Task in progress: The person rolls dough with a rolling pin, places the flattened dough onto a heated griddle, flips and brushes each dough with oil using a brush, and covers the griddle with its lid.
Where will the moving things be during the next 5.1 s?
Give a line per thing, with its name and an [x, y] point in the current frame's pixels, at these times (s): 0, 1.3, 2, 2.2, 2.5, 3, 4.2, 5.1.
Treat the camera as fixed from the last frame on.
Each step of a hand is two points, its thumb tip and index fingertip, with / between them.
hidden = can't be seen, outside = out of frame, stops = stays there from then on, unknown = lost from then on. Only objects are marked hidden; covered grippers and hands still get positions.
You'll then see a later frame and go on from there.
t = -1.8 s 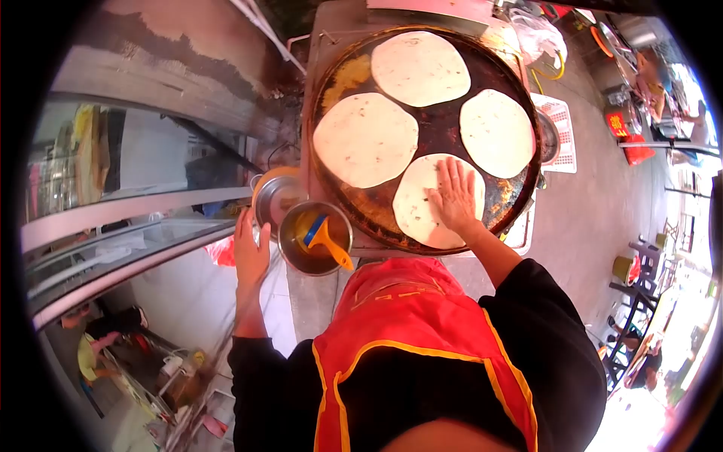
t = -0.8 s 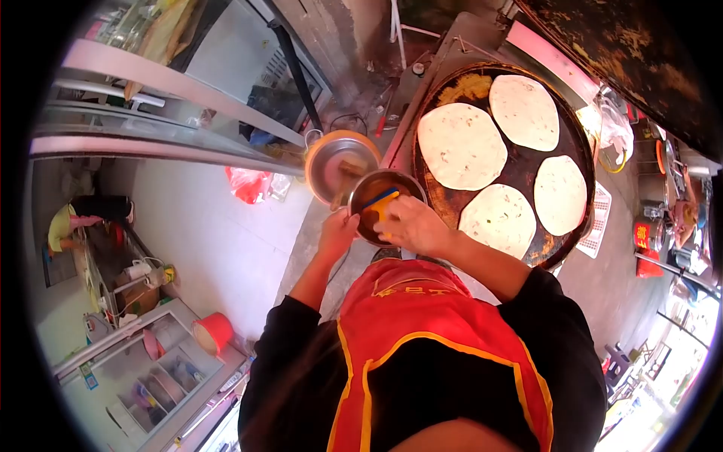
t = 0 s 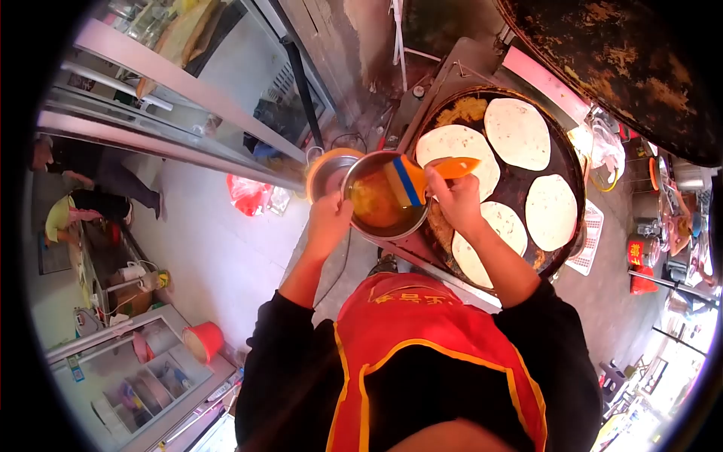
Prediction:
steel oil pot: [385, 195] [344, 173] [358, 168] [355, 172] [345, 181] [335, 186] [349, 166] [451, 174]
orange and blue brush: [424, 177] [489, 112] [492, 151] [547, 151] [481, 146] [498, 133] [440, 196] [512, 237]
left hand: [347, 201]/[346, 205] [314, 194]/[320, 197] [325, 185]/[331, 189] [322, 190]/[328, 195] [315, 199]/[321, 205] [306, 205]/[312, 209] [320, 183]/[314, 174] [423, 161]/[415, 167]
right hand: [427, 168]/[427, 169] [498, 111]/[498, 101] [501, 149]/[502, 145] [559, 141]/[555, 145] [485, 150]/[482, 140] [506, 125]/[503, 127] [460, 210]/[454, 196] [536, 243]/[531, 239]

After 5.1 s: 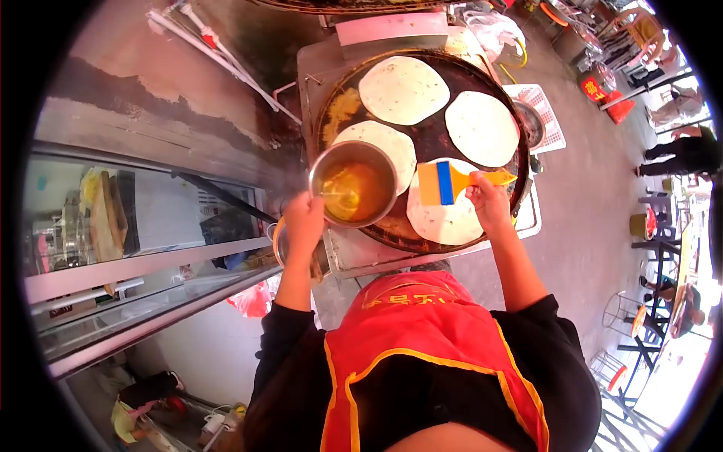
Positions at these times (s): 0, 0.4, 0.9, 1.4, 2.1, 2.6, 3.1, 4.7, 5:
steel oil pot: [354, 184] [329, 190] [335, 195] [371, 180] [397, 163] [378, 175] [393, 186] hidden hidden
orange and blue brush: [459, 182] [457, 163] [507, 195] [483, 186] [511, 139] [460, 143] [483, 126] hidden hidden
left hand: [321, 197]/[320, 205] [298, 209]/[299, 215] [303, 214]/[306, 220] [334, 191]/[332, 198] [362, 176]/[357, 184] [351, 191]/[349, 194] [368, 206]/[364, 202] unknown
right hand: [479, 174]/[473, 174] [460, 168]/[459, 161] [513, 191]/[510, 192] [479, 194]/[479, 184] [519, 130]/[516, 131] [463, 155]/[460, 146] [483, 136]/[479, 126] unknown

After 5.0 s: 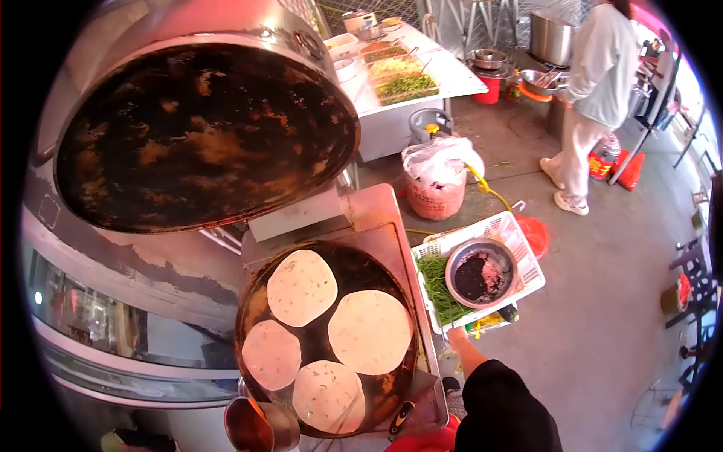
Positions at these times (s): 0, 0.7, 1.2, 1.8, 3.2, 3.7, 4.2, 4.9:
steel oil pot: hidden [243, 411] [232, 434] outside outside outside outside outside
orange and blue brush: hidden [255, 407] [244, 431] [245, 451] outside outside outside outside
metal slotted tongs: hidden outside [377, 448] [368, 354] [322, 428] [328, 391] [283, 372] [304, 384]
round flat dough: [271, 355] [271, 355] [271, 355] [271, 355] [271, 355] [271, 355] [266, 360] [261, 371]
round flat dough: [369, 332] [369, 332] [369, 332] [369, 317] [364, 323] stops
round flat dough: [329, 397] [329, 397] [329, 397] [329, 397] [319, 385] [331, 395] stops

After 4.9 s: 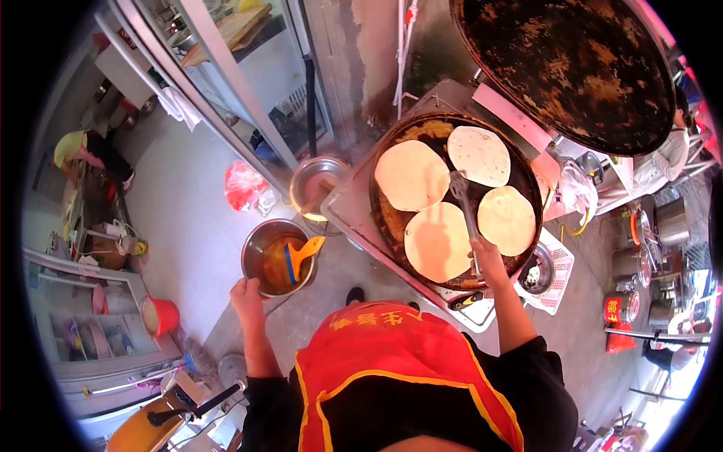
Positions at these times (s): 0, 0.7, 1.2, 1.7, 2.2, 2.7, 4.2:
steel oil pot: [279, 259] [270, 259] [276, 249] [283, 249] [286, 262] [295, 253] [431, 205]
orange and blue brush: [299, 255] [291, 255] [297, 246] [304, 247] [306, 258] [318, 254] [449, 216]
metal slotted tongs: [469, 217] [500, 164] [469, 192] [486, 209] [481, 221] [485, 223] hidden
left hand: [253, 280]/[258, 284] [244, 283]/[248, 285] [250, 269]/[254, 274] [257, 269]/[260, 273] [259, 282]/[264, 286] [267, 269]/[270, 275] [403, 206]/[403, 203]
right hand: [470, 241]/[470, 237] [491, 176]/[489, 175] [477, 221]/[487, 204] [489, 219]/[486, 224] [493, 236]/[491, 246] [493, 256]/[497, 251] [514, 241]/[529, 216]

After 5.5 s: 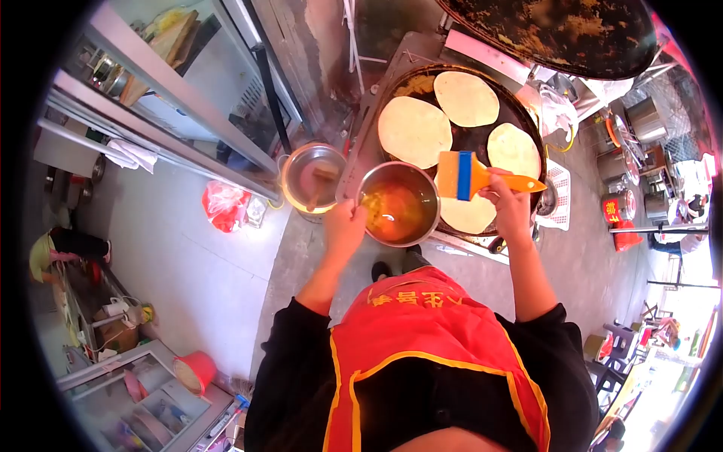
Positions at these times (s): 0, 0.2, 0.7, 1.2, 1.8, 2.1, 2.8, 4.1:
steel oil pot: [398, 205] [381, 199] [352, 191] [332, 207] [334, 207] [335, 202] [346, 202] [363, 177]
orange and blue brush: [480, 177] [486, 193] [439, 132] [397, 142] [432, 167] [469, 126] [520, 177] [495, 135]
left hand: [359, 208]/[355, 216] [346, 205]/[347, 213] [323, 207]/[327, 214] [310, 229]/[316, 237] [312, 228]/[317, 237] [310, 224]/[317, 231] [317, 220]/[321, 227] [335, 186]/[337, 195]
right hand: [493, 177]/[487, 173] [499, 187]/[495, 186] [446, 123]/[443, 126] [402, 142]/[394, 136] [440, 162]/[429, 154] [467, 127]/[465, 127] [517, 174]/[515, 178] [499, 135]/[503, 138]

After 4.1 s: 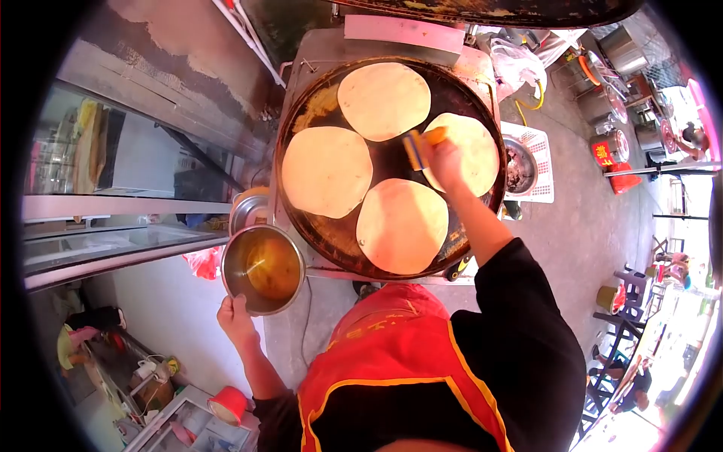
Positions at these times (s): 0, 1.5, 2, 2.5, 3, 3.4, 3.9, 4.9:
steel oil pot: [263, 270] [273, 259] [300, 228] [277, 216] [266, 240] [263, 244] [272, 239] [265, 328]
orange and blue brush: [424, 144] [508, 141] [313, 212] [401, 108] [321, 111] [440, 70] [304, 140] [267, 298]
left hand: [239, 294]/[243, 301] [243, 282]/[244, 296] [265, 246]/[266, 252] [245, 241]/[248, 244] [239, 266]/[244, 278] [238, 271]/[243, 282] [244, 265]/[251, 278] [248, 356]/[260, 358]
right hand: [429, 142]/[436, 143] [502, 137]/[503, 136] [313, 212]/[315, 203] [414, 98]/[410, 99] [328, 111]/[323, 101] [430, 71]/[433, 73] [300, 145]/[299, 142] unknown

